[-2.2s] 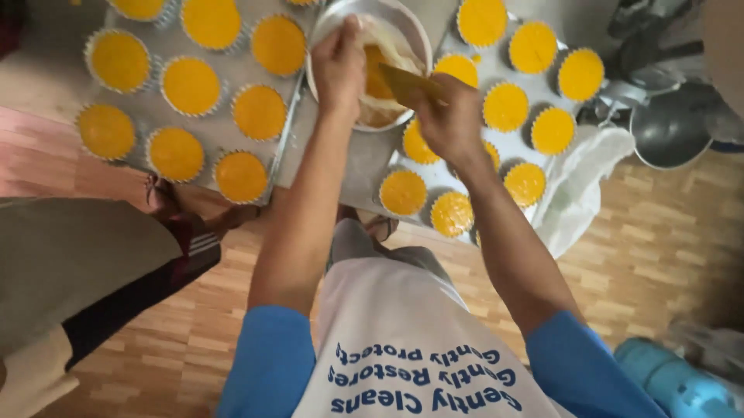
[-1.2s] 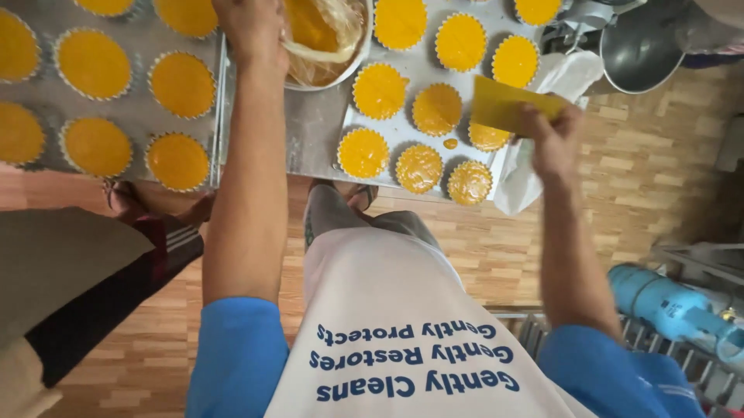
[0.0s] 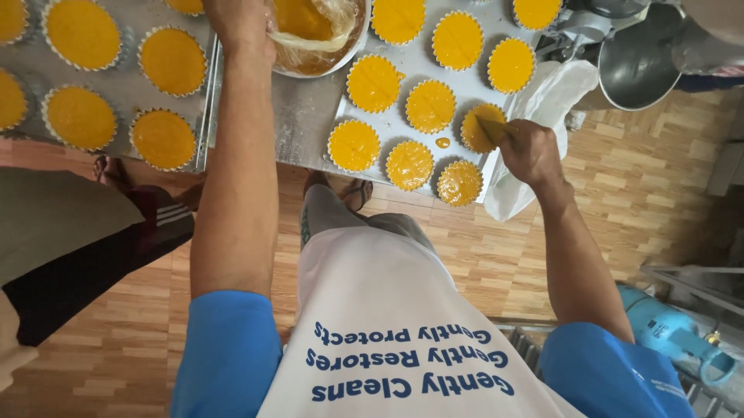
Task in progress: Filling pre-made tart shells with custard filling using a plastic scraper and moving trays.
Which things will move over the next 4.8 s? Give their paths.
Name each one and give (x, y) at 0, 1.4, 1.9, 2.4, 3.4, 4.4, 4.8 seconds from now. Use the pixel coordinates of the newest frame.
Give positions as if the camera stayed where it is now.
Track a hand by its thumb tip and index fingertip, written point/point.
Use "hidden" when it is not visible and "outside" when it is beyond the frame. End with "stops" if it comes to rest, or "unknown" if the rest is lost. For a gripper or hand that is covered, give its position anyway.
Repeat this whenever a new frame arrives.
yellow plastic scraper: (494, 130) (318, 23) (497, 24) (532, 53) (522, 60) outside (311, 3)
clear plastic bag of yellow liquid: (312, 26) outside outside outside outside outside outside
right hand: (505, 133)/(503, 135) (337, 25)/(337, 21) (508, 27)/(506, 28) (549, 54)/(549, 46) (536, 60)/(535, 67) outside (334, 12)/(336, 16)

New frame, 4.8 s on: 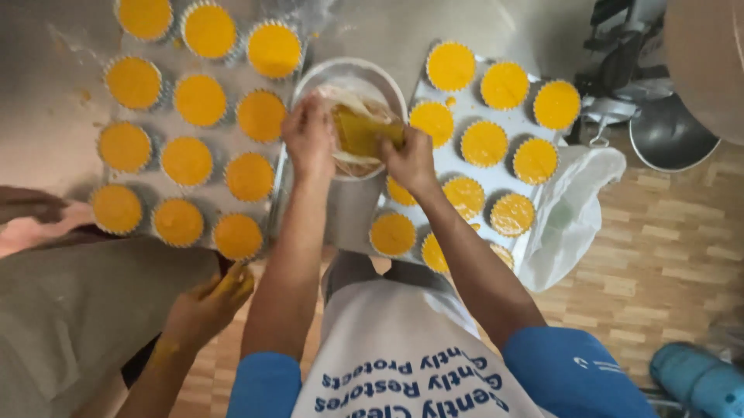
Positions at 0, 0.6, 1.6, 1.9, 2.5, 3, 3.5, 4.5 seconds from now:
yellow plastic scraper: (365, 134) (552, 109) (579, 100) (573, 101) (584, 96) (351, 116) (348, 138) (456, 56)
clear plastic bag of yellow liquid: (356, 130) (365, 132) (367, 128) (366, 128) (364, 125) (359, 115) (347, 121) (324, 89)
left hand: (317, 96)/(325, 101) (316, 93)/(324, 94) (312, 88)/(330, 95) (309, 91)/(327, 99) (318, 80)/(329, 94) (324, 95)/(334, 113) (313, 94)/(320, 97) (294, 70)/(298, 102)
right hand: (383, 140)/(385, 141) (568, 111)/(557, 116) (587, 97)/(592, 91) (578, 97)/(584, 95) (591, 101)/(590, 103) (349, 134)/(350, 132) (360, 152)/(361, 144) (463, 53)/(470, 50)

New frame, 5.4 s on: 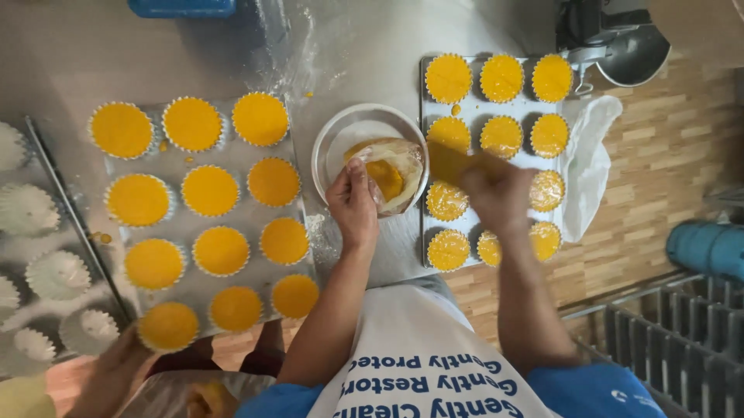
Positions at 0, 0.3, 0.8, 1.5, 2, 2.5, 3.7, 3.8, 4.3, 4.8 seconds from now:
yellow plastic scraper: (453, 166) (388, 175) (388, 184) (472, 143) (462, 141) (465, 143) (387, 195) (401, 197) (479, 209) (465, 207)
clear plastic bag of yellow liquid: (386, 174) (384, 168) (389, 175) (383, 179) (381, 175) (381, 175) (392, 181) (391, 184) stops
left hand: (356, 160)/(371, 186) (372, 174)/(384, 203) (358, 170)/(374, 198) (355, 171)/(372, 197) (356, 168)/(372, 195) (355, 167)/(371, 195) (357, 186)/(374, 210) (358, 185)/(373, 210) (361, 183)/(377, 207) (355, 184)/(372, 210)
right hand: (472, 165)/(459, 165) (386, 173)/(386, 175) (397, 189)/(399, 185) (488, 148)/(480, 140) (475, 143)/(468, 140) (478, 147)/(471, 144) (401, 195)/(403, 202) (415, 197)/(414, 203) (495, 208)/(494, 224) (484, 206)/(482, 223)

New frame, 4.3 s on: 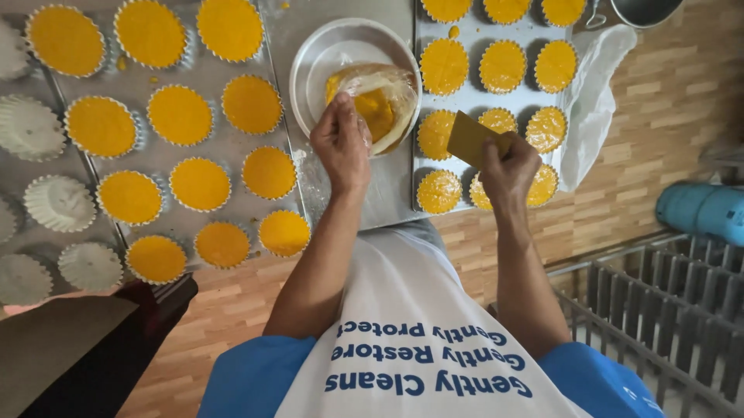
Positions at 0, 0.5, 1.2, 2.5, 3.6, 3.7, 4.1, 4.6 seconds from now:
yellow plastic scraper: (474, 142) (459, 141) (452, 141) (398, 124) (455, 202) (455, 203) (452, 199) (487, 204)
left hand: (343, 99)/(360, 128) (335, 99)/(355, 130) (339, 97)/(358, 129) (336, 105)/(353, 128) (338, 102)/(358, 112) (339, 101)/(357, 113) (339, 103)/(357, 115) (337, 104)/(354, 122)
right hand: (491, 141)/(490, 158) (479, 140)/(477, 159) (468, 142)/(462, 152) (412, 123)/(408, 128) (467, 208)/(464, 217) (466, 206)/(462, 216) (461, 200)/(460, 217) (501, 209)/(500, 223)

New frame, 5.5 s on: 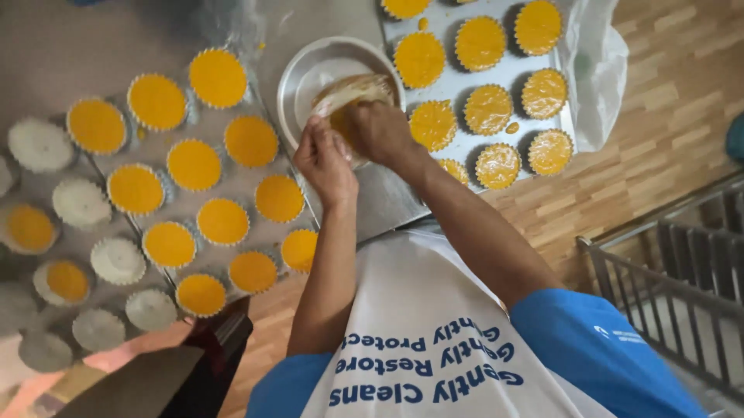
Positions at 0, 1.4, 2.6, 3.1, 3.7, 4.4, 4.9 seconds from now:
yellow plastic scraper: (346, 123) (523, 174) (531, 155) (350, 120) (488, 115) (507, 116) (502, 116)
left hand: (316, 122)/(334, 140) (308, 118)/(327, 116) (307, 116)/(325, 119) (322, 117)/(341, 135) (311, 110)/(335, 124) (304, 108)/(329, 132) (304, 109)/(327, 130)
right hand: (357, 123)/(354, 119) (535, 180)/(534, 192) (539, 154)/(539, 157) (359, 127)/(358, 118) (495, 115)/(502, 117) (520, 119)/(514, 128) (513, 117)/(508, 117)

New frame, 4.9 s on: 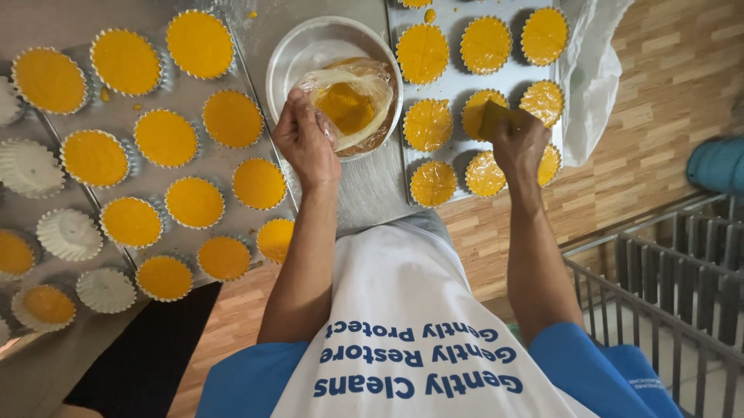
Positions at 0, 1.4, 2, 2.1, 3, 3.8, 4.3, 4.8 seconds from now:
yellow plastic scraper: (496, 122) (467, 74) (501, 47) (500, 47) (545, 33) (346, 107) outside outside
clear plastic bag of yellow liquid: (348, 104) (348, 101) (344, 97) (343, 96) (343, 100) (344, 97) (345, 97) (338, 89)
left hand: (297, 93)/(321, 119) (302, 85)/(326, 111) (292, 83)/(319, 108) (291, 82)/(318, 108) (300, 89)/(317, 96) (294, 92)/(317, 115) (294, 83)/(317, 101) (286, 78)/(312, 94)
right hand: (507, 124)/(503, 123) (475, 67)/(487, 75) (522, 51)/(515, 50) (520, 53)/(519, 46) (549, 45)/(546, 57) (351, 117)/(355, 117) outside outside

